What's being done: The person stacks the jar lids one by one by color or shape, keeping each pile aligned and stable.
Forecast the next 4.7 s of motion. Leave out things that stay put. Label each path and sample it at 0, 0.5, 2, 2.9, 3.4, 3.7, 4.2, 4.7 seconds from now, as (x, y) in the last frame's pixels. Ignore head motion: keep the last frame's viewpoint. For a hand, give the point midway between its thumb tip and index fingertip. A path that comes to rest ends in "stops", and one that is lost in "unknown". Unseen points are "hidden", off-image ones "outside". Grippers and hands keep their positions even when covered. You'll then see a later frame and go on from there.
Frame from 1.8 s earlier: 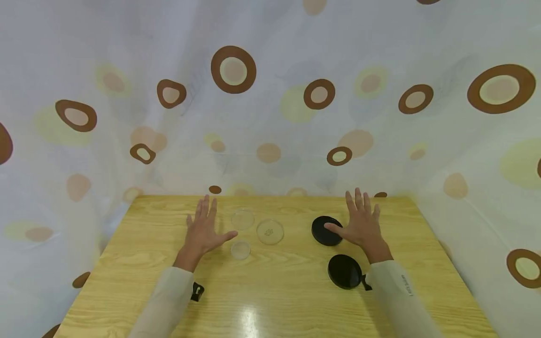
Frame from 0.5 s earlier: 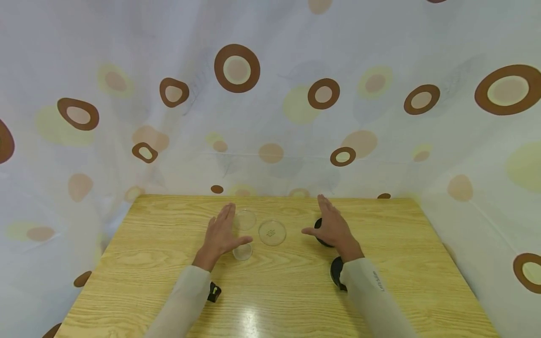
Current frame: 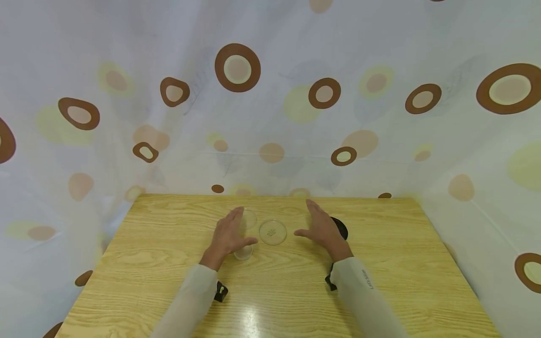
large clear lid: (272, 232) (272, 232) (273, 232) (273, 231) (273, 231) (273, 232) (273, 240) (273, 253)
left hand: (257, 220) (262, 224) (271, 233) (271, 230) (271, 230) (271, 231) (270, 239) (269, 250)
right hand: (306, 214) (298, 218) (288, 230) (288, 230) (287, 230) (288, 231) (288, 238) (288, 248)

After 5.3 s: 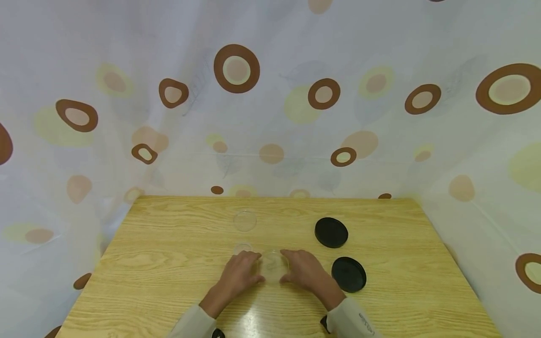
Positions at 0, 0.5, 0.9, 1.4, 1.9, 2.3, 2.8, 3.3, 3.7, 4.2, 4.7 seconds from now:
large clear lid: (272, 266) (272, 274) stops
left hand: (269, 264) (270, 273) (271, 274) (270, 275) (269, 273) (265, 261) (259, 249) (250, 237) (245, 231) (243, 226) (242, 222)
right hand: (286, 263) (286, 272) (287, 279) (287, 279) (288, 272) (284, 259) (279, 246) (274, 235) (271, 229) (268, 222) (267, 222)

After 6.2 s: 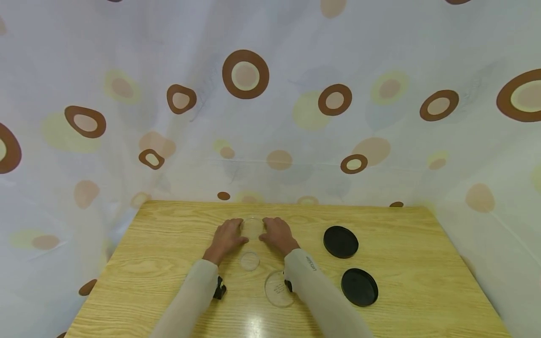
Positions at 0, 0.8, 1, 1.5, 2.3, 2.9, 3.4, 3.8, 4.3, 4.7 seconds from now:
medium clear lid: (252, 227) (252, 228) (253, 228) (255, 230) (263, 238) (269, 253) (273, 260) (276, 267) (278, 279) (279, 283)
left hand: (254, 228) (254, 227) (254, 228) (257, 229) (263, 236) (269, 249) (272, 256) (276, 262) (277, 273) (278, 277)
right hand: (268, 227) (267, 229) (268, 228) (269, 229) (276, 237) (282, 250) (286, 257) (290, 263) (292, 274) (294, 278)

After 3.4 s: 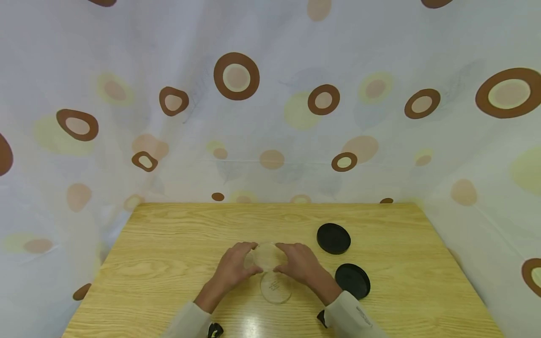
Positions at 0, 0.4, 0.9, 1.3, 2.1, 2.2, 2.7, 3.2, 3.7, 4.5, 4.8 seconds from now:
medium clear lid: (267, 257) (270, 264) (273, 275) (274, 279) (275, 283) stops
left hand: (267, 254) (270, 259) (272, 270) (273, 273) (273, 281) (274, 282) (271, 278) (263, 269) (258, 263) (247, 257) (247, 257)
right hand: (280, 254) (284, 260) (286, 270) (288, 274) (290, 282) (290, 282) (291, 279) (280, 268) (273, 261) (265, 255) (262, 255)

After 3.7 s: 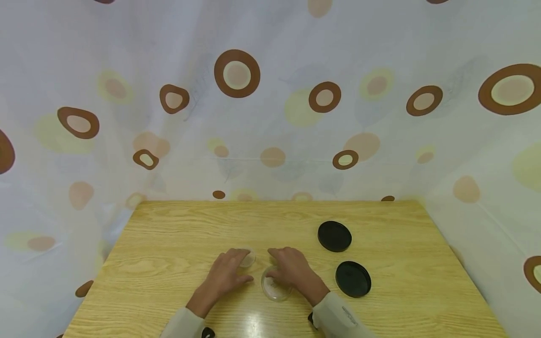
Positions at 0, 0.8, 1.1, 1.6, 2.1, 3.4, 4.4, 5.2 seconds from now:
small clear lid: (247, 258) (247, 258) (247, 258) (245, 257) (245, 256) (253, 259) (271, 271) (277, 279)
left hand: (259, 261) (248, 255) (248, 255) (249, 256) (248, 255) (256, 256) (272, 267) (279, 276)
right hand: (274, 259) (266, 253) (263, 253) (259, 256) (257, 254) (265, 255) (281, 266) (287, 276)

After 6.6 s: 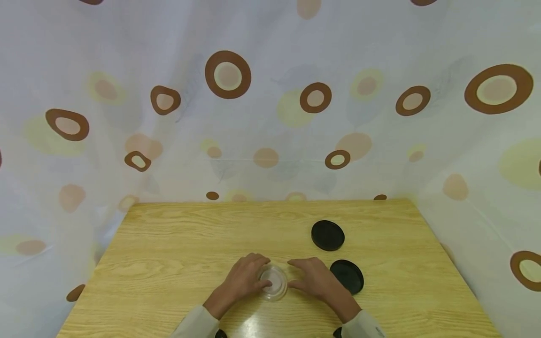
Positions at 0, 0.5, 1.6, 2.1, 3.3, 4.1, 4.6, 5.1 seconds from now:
left hand: (277, 269) (283, 261) (301, 244) (306, 238) (313, 231) (320, 234) stops
right hand: (293, 269) (307, 265) (338, 248) (343, 240) (346, 234) (342, 235) stops

